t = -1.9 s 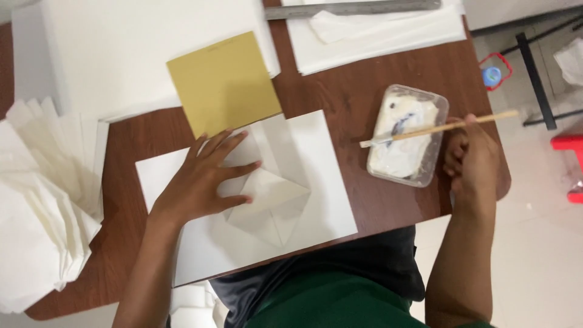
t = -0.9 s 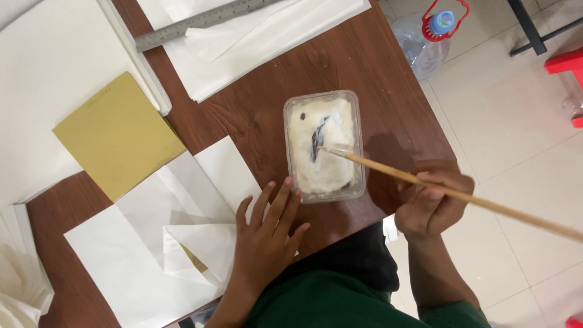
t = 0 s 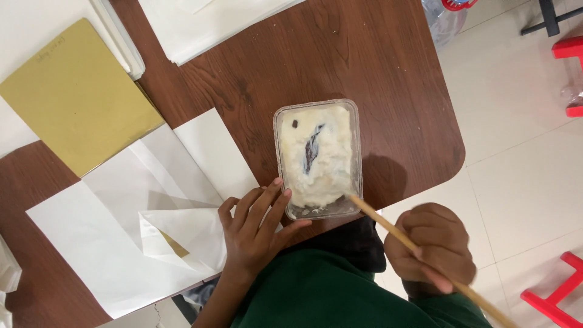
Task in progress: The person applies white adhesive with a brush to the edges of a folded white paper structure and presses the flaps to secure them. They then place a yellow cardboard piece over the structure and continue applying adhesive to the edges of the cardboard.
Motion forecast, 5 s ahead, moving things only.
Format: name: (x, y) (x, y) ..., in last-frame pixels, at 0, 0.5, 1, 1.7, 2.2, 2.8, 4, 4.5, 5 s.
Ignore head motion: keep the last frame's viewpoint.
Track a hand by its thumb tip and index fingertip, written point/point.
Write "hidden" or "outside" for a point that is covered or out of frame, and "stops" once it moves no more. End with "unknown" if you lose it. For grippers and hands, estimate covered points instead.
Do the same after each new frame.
long wooden glue brush: (428, 262) (444, 214) (441, 245) (447, 223) (415, 174) (397, 208) (273, 246) (222, 248) (243, 236)
left hand: (312, 216)/(287, 193) (308, 219)/(282, 192) (306, 218)/(280, 188) (309, 216)/(281, 190) (286, 222)/(278, 209) (120, 307)/(127, 295) (146, 202)/(142, 203) (144, 200)/(141, 202) (144, 195)/(147, 197)
right hand: (447, 290)/(421, 258) (435, 219)/(406, 216) (427, 249)/(399, 227) (454, 231)/(430, 215) (447, 169)/(431, 175) (434, 223)/(413, 204) (252, 249)/(252, 232) (201, 251)/(213, 231) (242, 245)/(232, 229)

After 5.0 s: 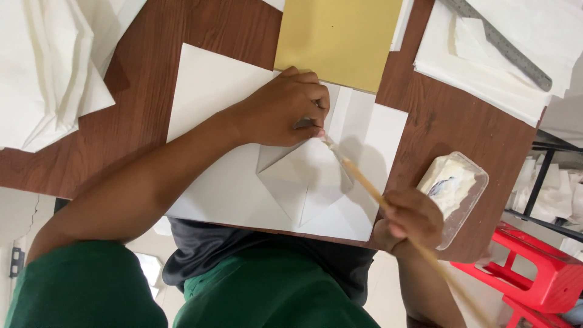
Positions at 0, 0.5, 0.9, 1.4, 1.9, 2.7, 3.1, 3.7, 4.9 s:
long wooden glue brush: (403, 223) (444, 185) (381, 244) (386, 245) (410, 239) (466, 235) (420, 244) (437, 201) (454, 198)
left hand: (319, 131)/(317, 134) (320, 129)/(315, 132) (324, 131)/(311, 133) (320, 128)/(315, 131) (321, 128)/(316, 131) (324, 129)/(310, 131) (371, 173)/(369, 170) (462, 176)/(457, 178) (307, 165)/(297, 158)
right hand: (394, 229)/(388, 211) (425, 176)/(406, 171) (374, 256)/(375, 239) (376, 244)/(373, 225) (392, 228)/(383, 214) (441, 227)/(426, 213) (421, 246)/(414, 232) (445, 271)/(446, 265) (367, 241)/(369, 239)

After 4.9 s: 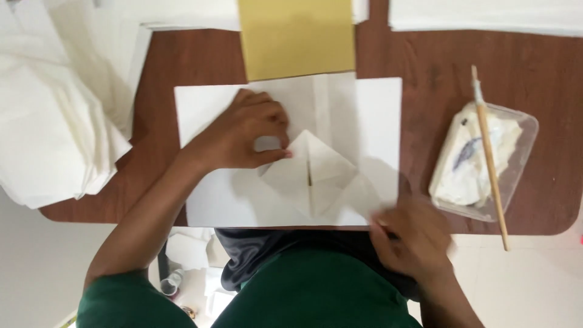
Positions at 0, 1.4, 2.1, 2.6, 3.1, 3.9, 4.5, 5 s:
left hand: (293, 156)/(280, 152) (272, 155)/(275, 154) (273, 162)/(284, 165) (286, 157)/(288, 132) (286, 154)/(290, 122) (298, 163)/(299, 149) (299, 159)/(300, 147) (295, 163)/(297, 141)
right hand: (373, 219)/(378, 217) (322, 148)/(323, 144) (321, 157)/(318, 149) (313, 153)/(321, 149) (301, 192)/(292, 164) (304, 209)/(301, 178) (304, 179)/(316, 149) (324, 148)/(325, 144)

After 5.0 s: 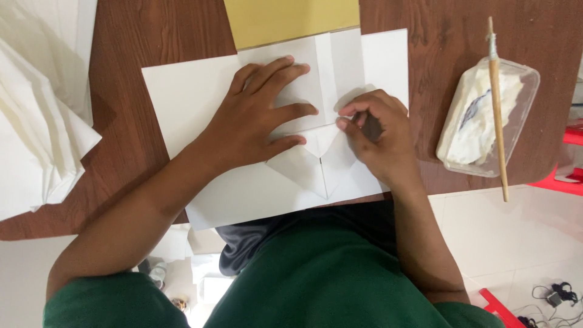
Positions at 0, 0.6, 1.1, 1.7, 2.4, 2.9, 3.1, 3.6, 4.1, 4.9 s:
folded white paper bag: (310, 111) (312, 117) (317, 129) (318, 122) (315, 114) (323, 105) (322, 106) (324, 108) (325, 111) (321, 112)
left hand: (309, 140)/(310, 115) (296, 144)/(310, 120) (315, 212)/(312, 155) (301, 176)/(309, 177) (310, 189)/(314, 187) (312, 180)/(317, 174) (312, 182)/(316, 176) (313, 185)/(319, 179) (317, 188)/(322, 180) (313, 187)/(305, 178)
right hand: (339, 120)/(341, 115) (325, 163)/(337, 136) (340, 192)/(342, 193) (352, 188)/(355, 169) (342, 179)/(341, 180) (331, 185)/(330, 182) (330, 187)/(330, 185) (339, 185)/(340, 184) (332, 188)/(339, 195) (345, 170)/(345, 169)

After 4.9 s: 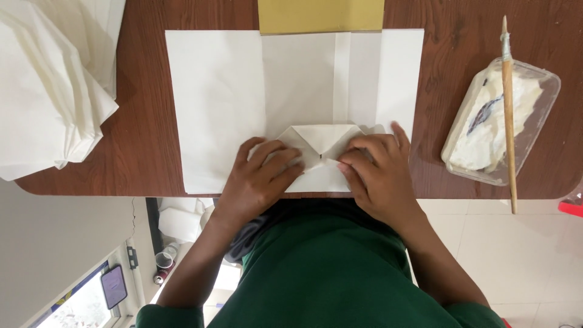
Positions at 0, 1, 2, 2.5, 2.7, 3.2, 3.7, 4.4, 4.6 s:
long wooden glue brush: (509, 114) (509, 114) (509, 114) (509, 114) (509, 114) (509, 114) (495, 110) outside (582, 221)
folded white paper bag: (321, 105) (323, 103) (322, 102) (320, 109) (320, 110) (319, 108) (312, 100) (313, 95) (313, 95)
left hand: (308, 177)/(301, 167) (305, 153)/(317, 152) (306, 160)/(317, 148) (313, 179)/(319, 141) (318, 186)/(318, 139) (323, 180)/(319, 130) (319, 171)/(317, 128) (429, 186)/(457, 156) (450, 185)/(468, 140)
right hand: (339, 163)/(341, 162) (335, 148)/(342, 148) (338, 145)/(346, 144) (324, 175)/(341, 138) (320, 184)/(338, 139) (343, 187)/(352, 158) (507, 161)/(549, 147) outside outside

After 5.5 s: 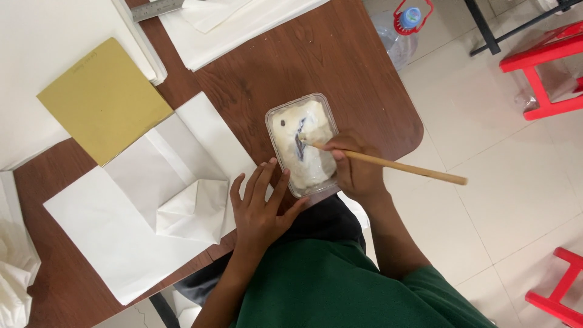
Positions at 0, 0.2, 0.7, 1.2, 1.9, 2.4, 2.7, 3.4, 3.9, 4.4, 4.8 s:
long wooden glue brush: (383, 162) (399, 141) (390, 130) (396, 163) (415, 126) (389, 134) (345, 163) (261, 259) (249, 257) (262, 220) (270, 185)
left hand: (308, 195)/(289, 171) (309, 194)/(290, 171) (308, 194)/(290, 172) (308, 194)/(289, 172) (308, 193)/(289, 173) (280, 214)/(279, 200) (183, 243)/(195, 221) (182, 231)/(178, 207) (182, 232)/(177, 207) (182, 231)/(176, 207) (188, 232)/(179, 207)
right hand: (336, 147)/(325, 147) (349, 144)/(333, 149) (338, 145)/(326, 154) (343, 153)/(331, 158) (363, 134)/(343, 148) (396, 131)/(380, 136) (355, 161)/(342, 162) (210, 262)/(206, 254) (201, 264)/(199, 255) (215, 240)/(219, 239) (224, 207)/(229, 214)

